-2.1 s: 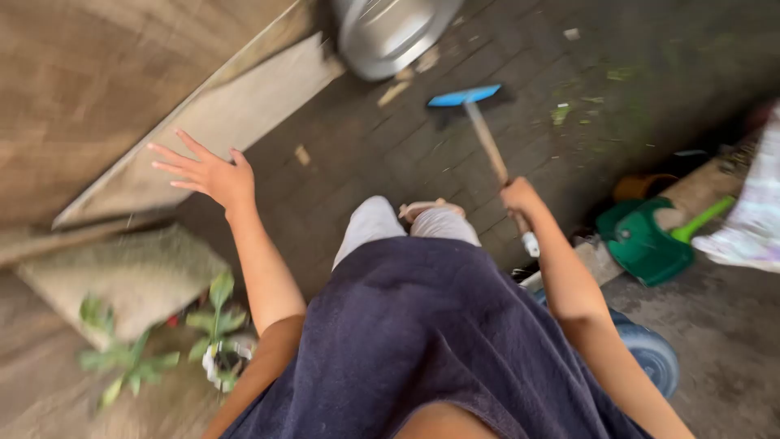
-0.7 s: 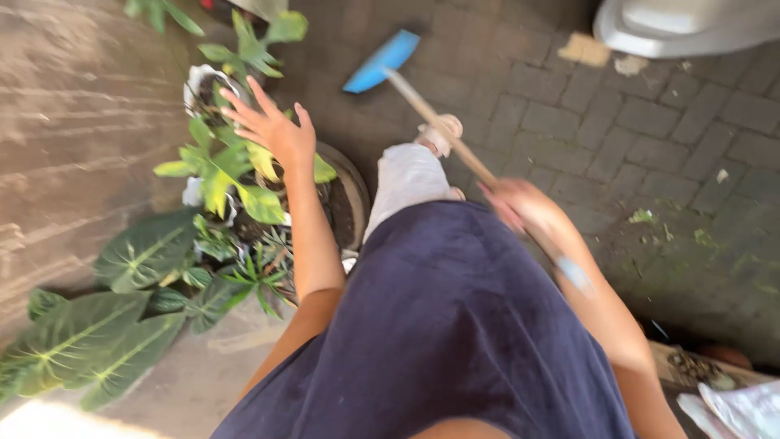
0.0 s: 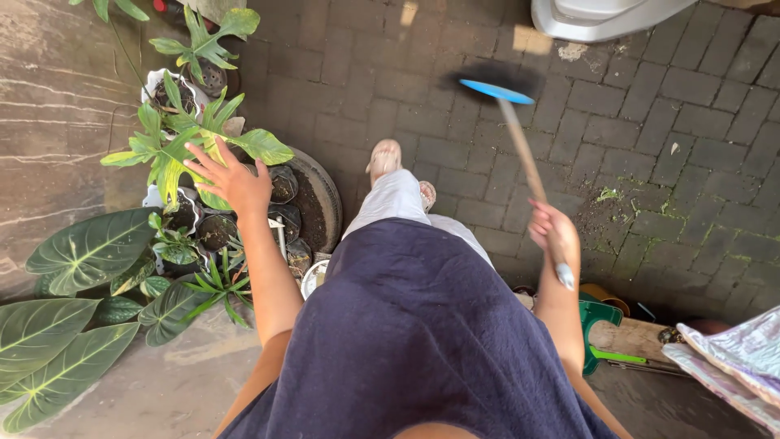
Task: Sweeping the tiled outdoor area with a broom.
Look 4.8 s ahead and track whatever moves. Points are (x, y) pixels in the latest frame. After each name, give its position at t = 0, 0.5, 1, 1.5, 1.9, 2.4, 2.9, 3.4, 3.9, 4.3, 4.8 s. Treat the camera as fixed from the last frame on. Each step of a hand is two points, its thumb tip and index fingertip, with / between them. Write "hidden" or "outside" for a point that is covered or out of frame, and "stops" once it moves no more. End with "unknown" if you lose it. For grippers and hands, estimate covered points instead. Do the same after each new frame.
blue broom with wooden handle: (522, 149) (514, 150) (403, 150) (576, 210) (499, 170) (403, 171) (571, 223) (456, 162) (403, 133) (554, 182) (487, 141)
left hand: (259, 162)/(214, 135) (286, 138)/(247, 104) (289, 114)/(253, 73) (299, 130)/(267, 90) (324, 105)/(289, 55) (331, 109)/(289, 55) (303, 133)/(257, 91) (320, 150)/(284, 115) (280, 144)/(238, 111) (303, 142)/(265, 109) (306, 124)/(263, 94)
right hand: (537, 201)/(531, 199) (510, 233)/(503, 213) (435, 202)/(438, 206) (537, 253)/(541, 250) (492, 251)/(490, 230) (429, 226)/(431, 228) (555, 272)/(557, 273) (476, 221)/(488, 229) (439, 177)/(432, 178) (543, 227)/(541, 225) (496, 197)/(516, 210)

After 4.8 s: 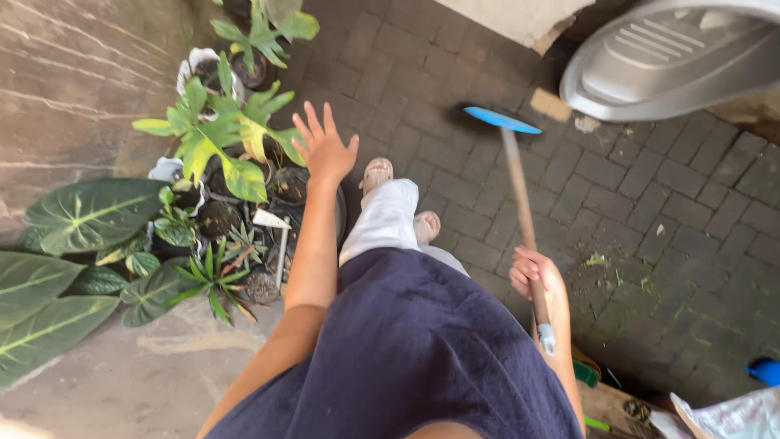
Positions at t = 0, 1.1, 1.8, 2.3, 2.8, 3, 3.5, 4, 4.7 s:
blue broom with wooden handle: (520, 193) (414, 21) (414, 31) (459, 89) (350, 42) (431, 76) (501, 128) (344, 21) (508, 130)
left hand: (356, 140)/(324, 104) (264, 35)/(244, 16) (282, 0)/outside outside outside outside (304, 2)/outside (292, 27)/(286, 16) (232, 20)/(221, 13)
right hand: (520, 246)/(536, 262) (396, 59)/(397, 56) (427, 90)/(416, 90) (447, 165)/(449, 157) (377, 111)/(375, 112) (441, 137)/(435, 131) (463, 178)/(469, 174) (370, 73)/(379, 80) (508, 170)/(503, 167)

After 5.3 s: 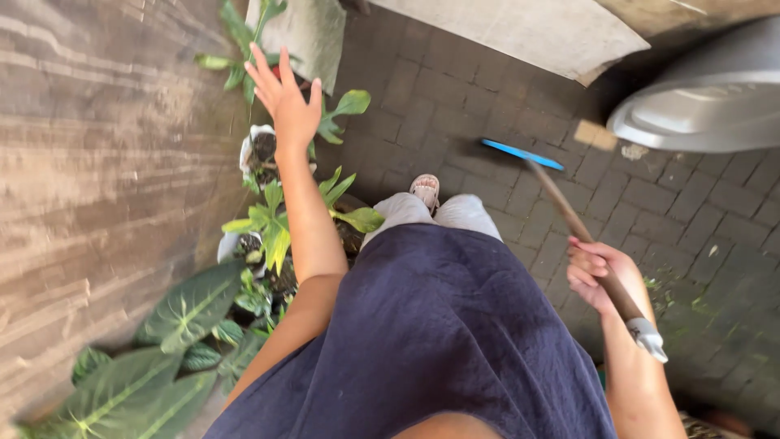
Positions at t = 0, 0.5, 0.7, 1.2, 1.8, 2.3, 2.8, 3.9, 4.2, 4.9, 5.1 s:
blue broom with wooden handle: (565, 211) (390, 108) (414, 108) (404, 100) (448, 118) (453, 144) (524, 177) (580, 261) (579, 262) (489, 241) (568, 275)
left hand: (318, 82)/(282, 45) (284, 120)/(237, 88) (278, 135)/(234, 108) (291, 145)/(256, 122) (289, 139)/(254, 114) (327, 105)/(289, 67) (339, 101)/(294, 60) (386, 178)/(368, 156) (376, 199)/(364, 182) (367, 232)/(361, 219) (371, 229)/(366, 216)
right hand: (583, 244)/(575, 239) (441, 133)/(430, 135) (449, 133)/(444, 135) (454, 150)/(445, 147) (465, 168)/(467, 166) (488, 182)/(489, 188) (535, 238)/(535, 230) (588, 311)/(584, 304) (578, 341)/(574, 322) (523, 288)/(507, 277) (600, 329)/(586, 320)

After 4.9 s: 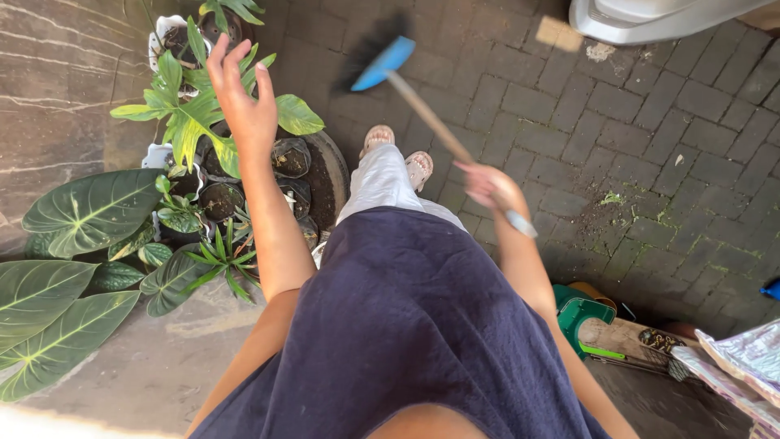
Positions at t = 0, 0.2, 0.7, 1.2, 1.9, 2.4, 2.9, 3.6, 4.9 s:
blue broom with wooden handle: (430, 118) (518, 156) (522, 143) (387, 119) (559, 214) (386, 124) (539, 204) (538, 135) (496, 49)
left hand: (260, 66)/(248, 44) (267, 66)/(255, 44) (292, 55)/(284, 31) (377, 54)/(379, 29) (362, 48)/(363, 24) (407, 27)/(413, 6) (375, 27)/(379, 7) outside outside
right hand: (468, 167)/(453, 161) (551, 210)/(537, 203) (519, 222)/(519, 218) (417, 182)/(419, 185) (531, 273)/(535, 263) (411, 181)/(407, 180) (547, 268)/(539, 268) (525, 216)/(525, 202) (458, 118)/(462, 111)

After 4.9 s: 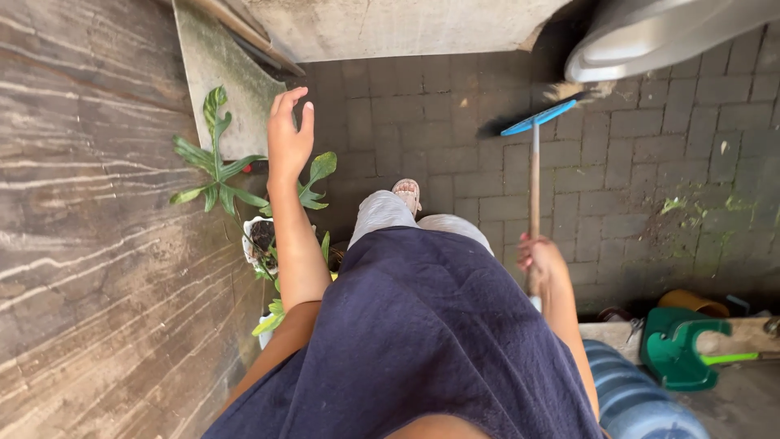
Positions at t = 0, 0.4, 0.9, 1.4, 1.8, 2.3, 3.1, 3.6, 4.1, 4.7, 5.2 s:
blue broom with wooden handle: (535, 180) (421, 156) (362, 134) (346, 153) (374, 142) (371, 131) (375, 124) (394, 129) (360, 155) (460, 159) (493, 163)
left hand: (309, 105)/(304, 90) (283, 123)/(276, 110) (244, 153)/(236, 140) (239, 167)/(230, 155) (217, 202)/(207, 192) (218, 209)/(197, 197) (224, 206)/(212, 196) (230, 199)/(219, 190) (254, 153)/(245, 141) (310, 157)/(302, 132) (364, 438)/outside
right hand: (523, 245)/(523, 236) (473, 221)/(476, 225) (402, 158)/(399, 161) (411, 173)/(405, 174) (428, 173)/(431, 174) (423, 155)/(419, 155) (440, 141)/(442, 140) (431, 155)/(432, 159) (416, 200)/(414, 196) (499, 234)/(493, 217) (519, 218)/(513, 212)

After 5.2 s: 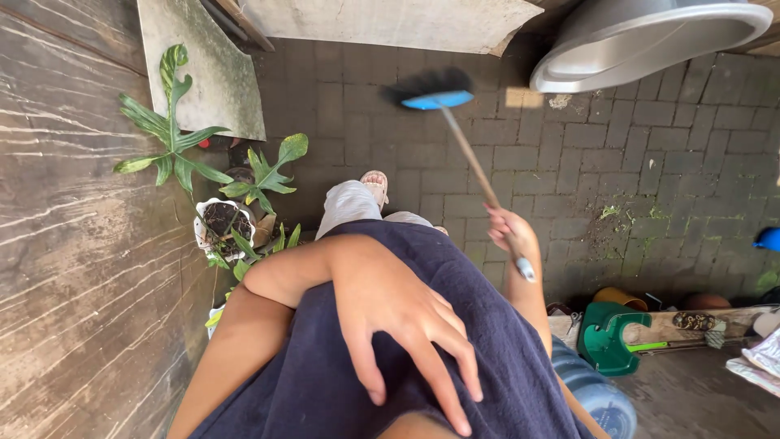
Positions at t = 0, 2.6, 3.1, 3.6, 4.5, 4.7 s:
blue broom with wooden handle: (469, 155) (514, 177) (511, 176) (383, 140) (547, 180) (489, 168)
right hand: (491, 209)/(485, 203) (517, 216)/(514, 215) (498, 244)/(496, 233) (411, 182)/(404, 184) (525, 237)/(523, 232) (485, 221)/(479, 217)

